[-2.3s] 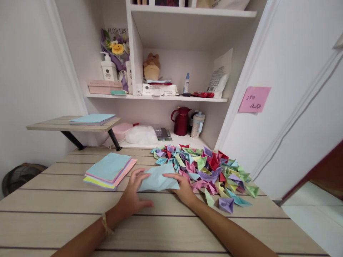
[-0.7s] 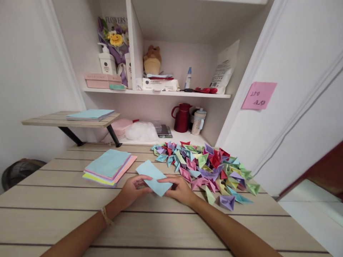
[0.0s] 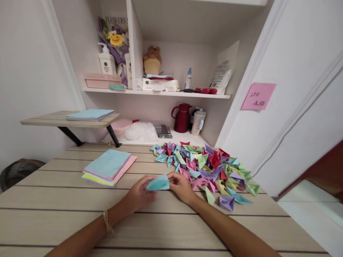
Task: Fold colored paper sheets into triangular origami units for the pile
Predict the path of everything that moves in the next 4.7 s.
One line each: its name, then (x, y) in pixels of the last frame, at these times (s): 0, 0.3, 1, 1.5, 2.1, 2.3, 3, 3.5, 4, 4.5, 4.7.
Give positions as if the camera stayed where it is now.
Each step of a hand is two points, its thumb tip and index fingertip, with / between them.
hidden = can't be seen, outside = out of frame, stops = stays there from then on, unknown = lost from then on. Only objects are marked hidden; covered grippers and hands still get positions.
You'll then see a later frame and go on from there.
light blue paper sheet: (159, 183) (161, 196) (154, 176) (155, 180) (159, 189) (159, 187) (159, 188) (162, 189) (160, 199) (159, 185) (162, 186)
left hand: (155, 196)/(155, 177) (156, 203)/(161, 186) (151, 185)/(151, 179) (152, 185)/(152, 179) (154, 191)/(154, 189) (154, 189)/(155, 188) (155, 190)/(155, 189) (155, 190)/(155, 188) (155, 188)/(155, 182) (153, 188)/(151, 180) (155, 192)/(154, 187)
right hand: (165, 184)/(164, 183) (165, 185)/(162, 177) (165, 181)/(165, 176) (163, 186)/(164, 187) (162, 189)/(162, 189) (165, 186)/(162, 184) (164, 185)/(162, 185) (165, 191)/(164, 188) (165, 193)/(157, 191) (164, 185)/(162, 184) (165, 182)/(165, 182)

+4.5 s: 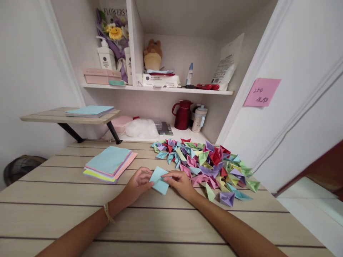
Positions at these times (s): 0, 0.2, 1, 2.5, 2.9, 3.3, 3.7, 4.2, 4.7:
light blue paper sheet: (160, 181) (162, 182) (160, 182) (155, 186) (156, 183) (157, 187) (161, 187) (158, 186) (158, 185)
left hand: (153, 183)/(151, 176) (155, 188)/(155, 183) (155, 188)/(154, 182) (155, 189)/(156, 186) (156, 189)/(155, 186) (154, 185)/(152, 191) (154, 181)/(156, 179) (160, 198)/(156, 178) (157, 193)/(154, 189)
right hand: (164, 181)/(162, 180) (165, 178)/(165, 178) (167, 177)/(168, 178) (161, 187)/(157, 185) (163, 182)/(157, 184) (163, 188)/(157, 183) (164, 188)/(163, 186) (162, 188)/(162, 186) (160, 188)/(163, 184)

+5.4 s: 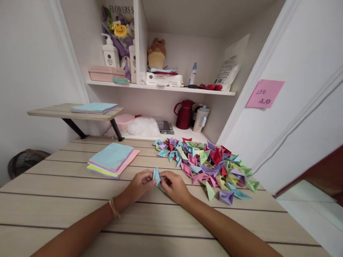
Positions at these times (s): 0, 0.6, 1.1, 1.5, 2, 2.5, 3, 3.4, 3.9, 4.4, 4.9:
light blue paper sheet: (157, 178) (158, 180) (159, 185) (160, 182) (156, 177) (156, 179) (157, 176) (157, 177) (159, 181) (156, 178) (158, 177)
left hand: (157, 182)/(157, 184) (156, 180)/(154, 174) (156, 176)/(157, 178) (159, 186)/(159, 174) (153, 175)/(150, 175) (156, 183)/(157, 176) (156, 185)/(156, 175) (154, 177)/(156, 177) (156, 179)/(158, 181) (152, 175)/(154, 175) (153, 177)/(157, 176)

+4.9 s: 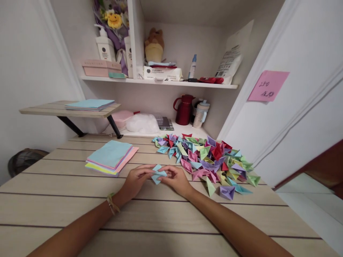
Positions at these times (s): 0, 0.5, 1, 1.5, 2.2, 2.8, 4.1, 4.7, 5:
left hand: (152, 174)/(156, 173) (154, 176)/(154, 172) (155, 177)/(154, 176) (153, 172)/(153, 170) (156, 179)/(159, 179) (156, 179)/(158, 169) (156, 182)/(159, 179) (156, 177)/(160, 173) (156, 180)/(159, 172)

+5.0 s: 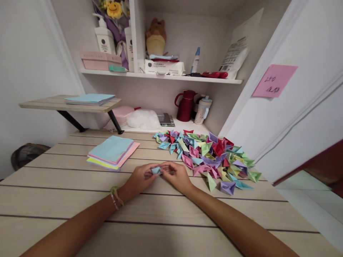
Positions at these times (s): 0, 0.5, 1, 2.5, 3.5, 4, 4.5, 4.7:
light blue paper sheet: (156, 171) (157, 172) (157, 169) (154, 169) (207, 141) hidden hidden hidden
light blue paper sheet: (111, 149) (111, 149) (111, 149) (111, 149) (111, 147) (112, 146) (156, 159) (164, 166)
left hand: (157, 175)/(160, 167) (156, 177)/(161, 168) (155, 169)/(157, 161) (153, 167)/(151, 166) (123, 157)/(118, 159) (121, 158)/(120, 160) (148, 177)/(156, 177) (155, 183)/(161, 186)
right hand: (162, 172)/(160, 167) (163, 175)/(161, 175) (163, 173)/(161, 173) (161, 171)/(161, 167) (209, 143)/(208, 138) (169, 181)/(164, 167) (163, 183)/(166, 158) (164, 183)/(170, 154)

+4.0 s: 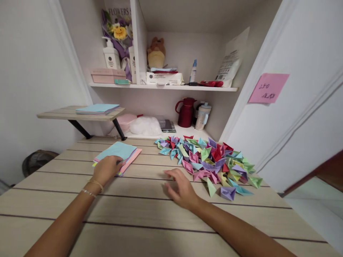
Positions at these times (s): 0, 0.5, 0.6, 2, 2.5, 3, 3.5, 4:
light blue paper sheet: (116, 152) (156, 164) (163, 171) (159, 167) (159, 168) (162, 164) (158, 167) (158, 167)
left hand: (124, 163)/(123, 166) (149, 182)/(156, 181) (156, 188)/(161, 191) (148, 167)/(143, 166) (150, 169)/(150, 165) (153, 173)/(155, 171) (154, 177)/(157, 170) (157, 180)/(153, 169)
right hand: (169, 185)/(164, 172) (164, 188)/(167, 163) (165, 187)/(170, 159) (172, 171)/(170, 163) (173, 170)/(169, 167) (167, 181)/(167, 162) (165, 181)/(163, 174) (166, 177)/(167, 164)

